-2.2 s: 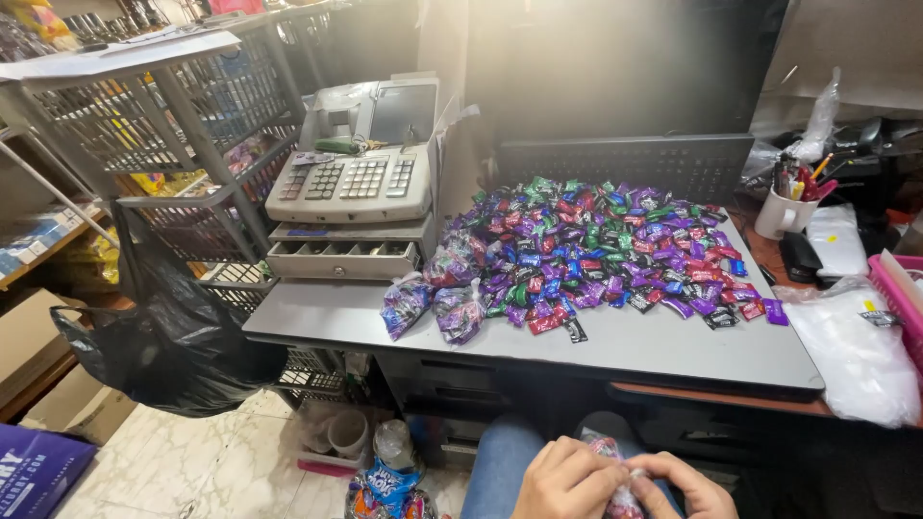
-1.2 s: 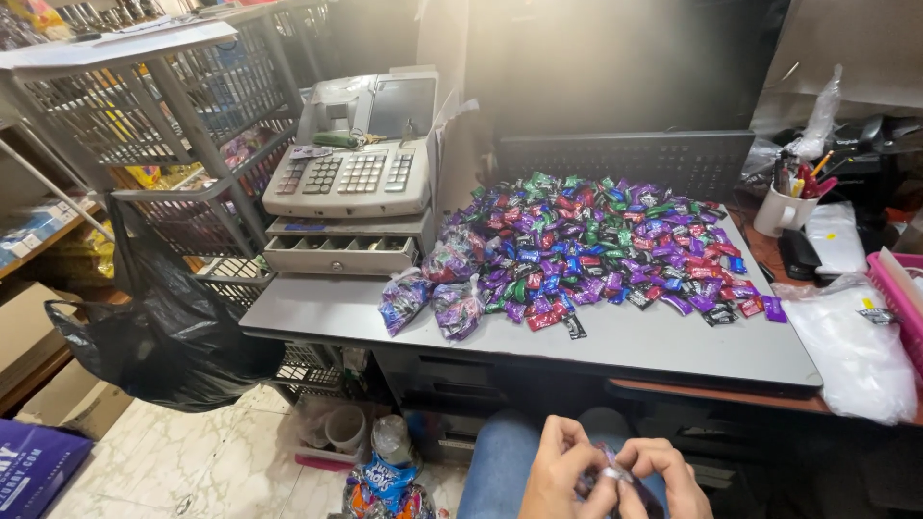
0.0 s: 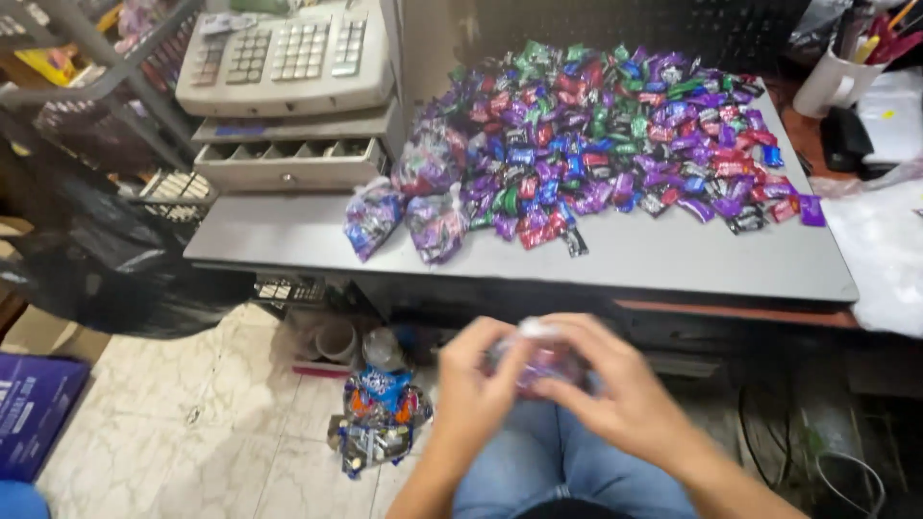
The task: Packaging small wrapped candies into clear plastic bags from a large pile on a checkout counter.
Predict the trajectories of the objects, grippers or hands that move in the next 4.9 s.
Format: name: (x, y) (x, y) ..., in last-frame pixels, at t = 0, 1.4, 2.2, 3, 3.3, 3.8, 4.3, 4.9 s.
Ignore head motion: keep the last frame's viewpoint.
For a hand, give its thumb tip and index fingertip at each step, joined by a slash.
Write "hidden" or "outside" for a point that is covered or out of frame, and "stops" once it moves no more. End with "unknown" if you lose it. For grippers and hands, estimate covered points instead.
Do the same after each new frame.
knotted clear bag of candies: (537, 360) (395, 197) stops
open clear plastic bag: (887, 267) (887, 267) (884, 252) (598, 176) (603, 157) (590, 125) (619, 125) (588, 147)
left hand: (526, 340)/(524, 352) (749, 300)/(744, 280) (847, 356)/(888, 300) (534, 81)/(622, 100) (599, 123)/(591, 114) (536, 80)/(561, 93) (574, 107)/(559, 91) (609, 123)/(591, 137)
right hand: (538, 385)/(530, 339) (758, 275)/(754, 265) (910, 300)/(920, 308) (645, 107)/(675, 92) (610, 126)/(615, 106) (636, 114)/(641, 90) (689, 70)/(710, 60) (586, 153)/(615, 116)

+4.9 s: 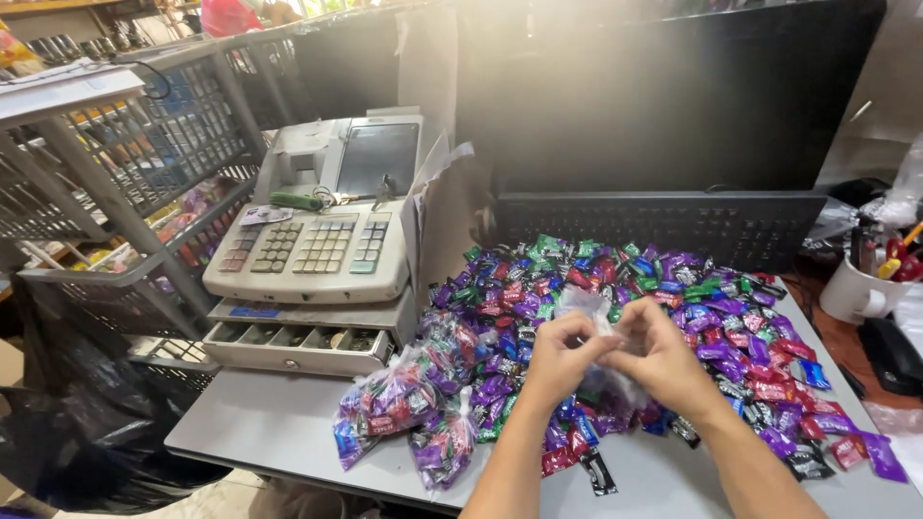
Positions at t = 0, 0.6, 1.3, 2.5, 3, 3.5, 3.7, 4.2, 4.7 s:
open clear plastic bag: (598, 346) (604, 333) (555, 302) (611, 340) (616, 331) (596, 302) (600, 301) (617, 314) (605, 307)
left hand: (619, 339)/(600, 351) (579, 333)/(562, 324) (518, 308)/(537, 297) (577, 332)/(600, 307) (609, 340)/(603, 290) (595, 308)/(564, 266) (605, 315)/(575, 270) (627, 331)/(605, 277) (614, 324)/(579, 270)
right hand: (597, 361)/(625, 326) (646, 322)/(657, 302) (581, 468)/(563, 446) (648, 306)/(663, 298) (662, 344)/(657, 323) (666, 351)/(655, 325) (672, 326)/(667, 315) (649, 301)/(647, 283) (672, 309)/(668, 287)

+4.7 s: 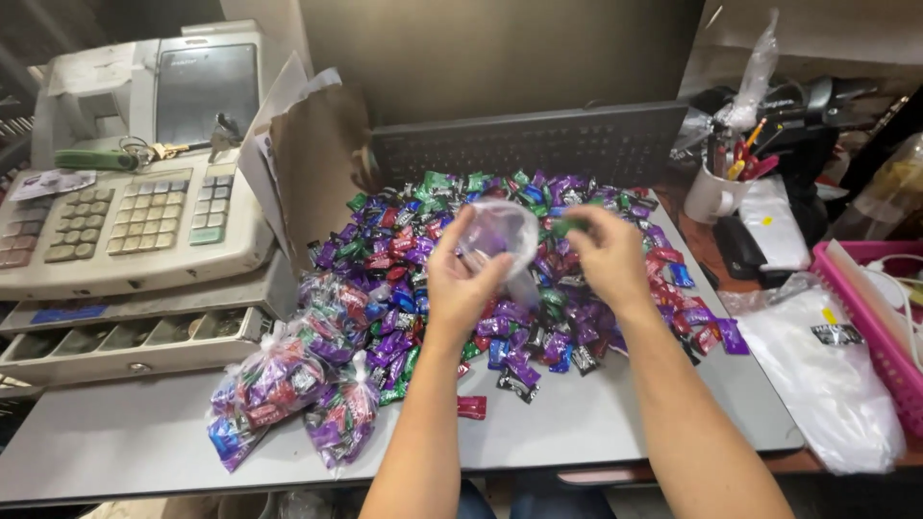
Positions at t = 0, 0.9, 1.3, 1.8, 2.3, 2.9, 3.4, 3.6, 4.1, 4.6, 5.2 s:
open clear plastic bag: (500, 245) (509, 250) (514, 252) (509, 249) (512, 253) (517, 256) (507, 250) (512, 253) (514, 253) (519, 255) (499, 249)
black wrapped candy: hidden hidden hidden hidden hidden hidden (587, 225) (578, 207) hidden hidden hidden
left hand: (510, 261)/(470, 208) (517, 266)/(483, 212) (523, 271)/(492, 213) (516, 267)/(480, 210) (520, 270)/(489, 211) (528, 273)/(494, 213) (513, 264)/(478, 211) (518, 267)/(486, 212) (522, 268)/(492, 212) (530, 271)/(497, 212) (503, 254)/(464, 208)
right hand: (566, 237)/(560, 215) (578, 255)/(580, 231) (562, 222)/(563, 202) (569, 236)/(570, 228) (549, 290)/(549, 261) (553, 231)/(549, 222) (597, 245)/(575, 225) (593, 214)/(583, 194) (630, 209)/(639, 180) (555, 277)/(576, 251) (582, 227)/(591, 202)

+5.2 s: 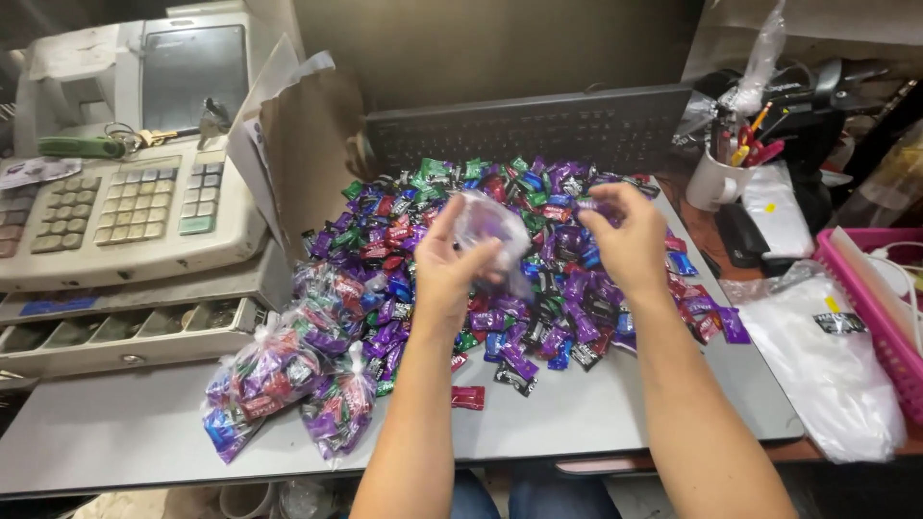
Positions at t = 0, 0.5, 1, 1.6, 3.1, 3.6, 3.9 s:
open clear plastic bag: (493, 238) (509, 241) (500, 232) (512, 240) (502, 244) (508, 242) (491, 238)
blue wrapped candy: hidden hidden (589, 249) (521, 238) hidden hidden hidden
left hand: (498, 243)/(458, 196) (520, 256)/(482, 192) (501, 242)/(453, 189) (525, 263)/(490, 193) (506, 251)/(465, 194) (523, 262)/(484, 195) (498, 246)/(454, 190)
right hand: (579, 215)/(589, 188) (529, 241)/(536, 206) (592, 258)/(584, 243) (539, 229)/(534, 213) (570, 257)/(562, 253) (560, 232)/(549, 210) (567, 268)/(551, 249)

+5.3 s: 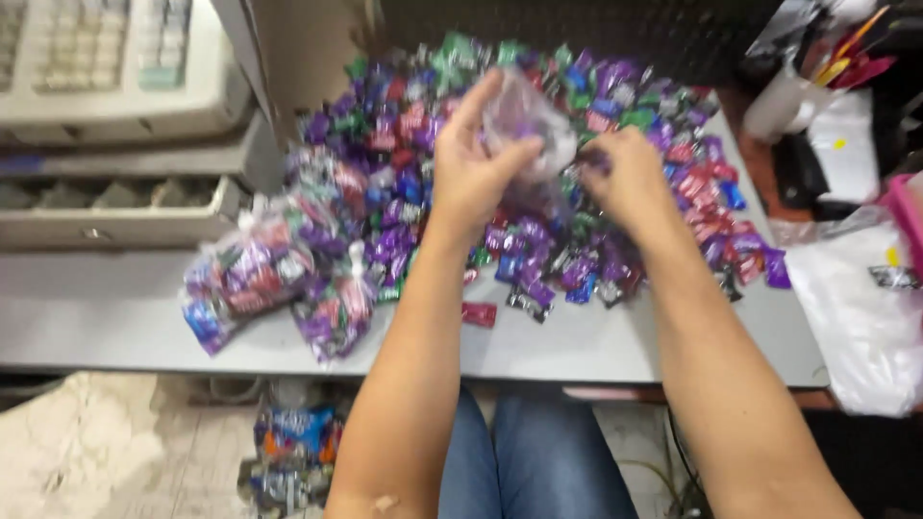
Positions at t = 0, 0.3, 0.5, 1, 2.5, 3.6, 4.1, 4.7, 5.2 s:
open clear plastic bag: (528, 137) (524, 138) (550, 147) (525, 140) (532, 137) (531, 143) (542, 151) (531, 144) (534, 145)
left hand: (539, 144)/(499, 73) (544, 157)/(508, 72) (568, 170)/(545, 82) (534, 141)/(495, 68) (538, 145)/(502, 65) (538, 149)/(504, 71) (565, 174)/(537, 82) (542, 155)/(509, 72) (542, 153)/(508, 73)
right hand: (586, 171)/(579, 156) (623, 107)/(622, 81) (572, 125)/(571, 71) (608, 160)/(611, 114) (560, 187)/(569, 167) (583, 192)/(579, 154) (561, 132)/(564, 104) (613, 133)/(613, 110) (571, 199)/(571, 176)

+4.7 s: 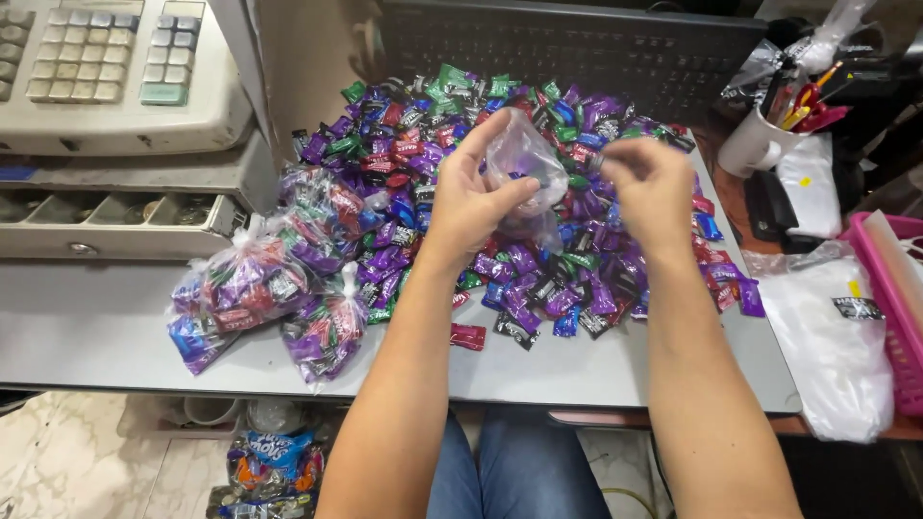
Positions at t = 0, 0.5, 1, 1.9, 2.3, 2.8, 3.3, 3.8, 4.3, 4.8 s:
open clear plastic bag: (525, 176) (528, 177) (529, 174) (513, 168) (516, 171) (523, 180) (519, 176) (523, 173) (518, 157) (508, 159)
left hand: (536, 186)/(506, 108) (535, 185)/(504, 109) (545, 193)/(514, 112) (516, 167)/(480, 103) (523, 171)/(491, 105) (536, 188)/(512, 115) (522, 173)/(495, 107) (521, 175)/(500, 108) (513, 161)/(478, 91) (509, 160)/(475, 93)
right hand: (602, 168)/(601, 147) (561, 228)/(561, 206) (616, 137)/(623, 110) (591, 211)/(584, 188) (605, 208)/(594, 188) (579, 156)/(579, 133) (599, 163)/(606, 153) (569, 156)/(585, 145) (578, 243)/(568, 221) (584, 253)/(587, 228)

